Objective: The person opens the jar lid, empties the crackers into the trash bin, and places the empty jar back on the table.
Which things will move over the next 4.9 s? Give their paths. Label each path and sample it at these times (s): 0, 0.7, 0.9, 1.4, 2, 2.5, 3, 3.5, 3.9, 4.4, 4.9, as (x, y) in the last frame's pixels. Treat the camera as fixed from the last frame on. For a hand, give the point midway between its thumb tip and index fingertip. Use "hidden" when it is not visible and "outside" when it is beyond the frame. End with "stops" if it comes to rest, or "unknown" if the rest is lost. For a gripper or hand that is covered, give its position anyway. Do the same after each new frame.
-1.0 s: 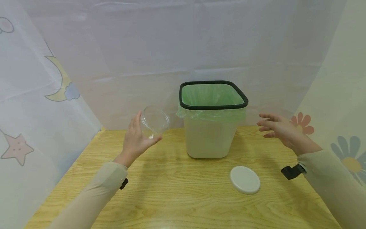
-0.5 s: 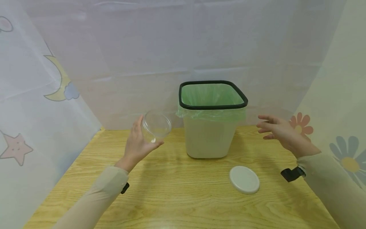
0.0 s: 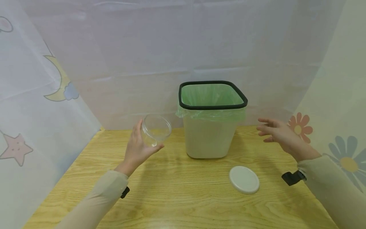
clear plastic jar: (156, 131) (157, 136) (157, 137) (159, 140) (160, 143) (161, 146) (163, 149) (165, 151) (166, 152) (168, 154) (170, 158)
left hand: (156, 133) (157, 138) (158, 140) (159, 142) (160, 145) (161, 148) (163, 152) (166, 153) (167, 155) (167, 156) (170, 159)
right hand: (262, 122) (262, 125) (262, 126) (262, 127) (261, 130) (261, 132) (260, 133) (261, 134) (261, 135) (261, 137) (260, 139)

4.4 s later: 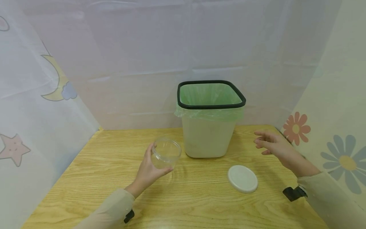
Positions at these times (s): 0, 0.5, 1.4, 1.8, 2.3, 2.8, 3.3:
clear plastic jar: (166, 153) (168, 158) (174, 162) (174, 163) (172, 164) (169, 168) (168, 169)
left hand: (166, 156) (168, 159) (173, 164) (174, 164) (172, 165) (169, 168) (168, 170)
right hand: (260, 136) (259, 138) (258, 142) (258, 143) (256, 146) stops

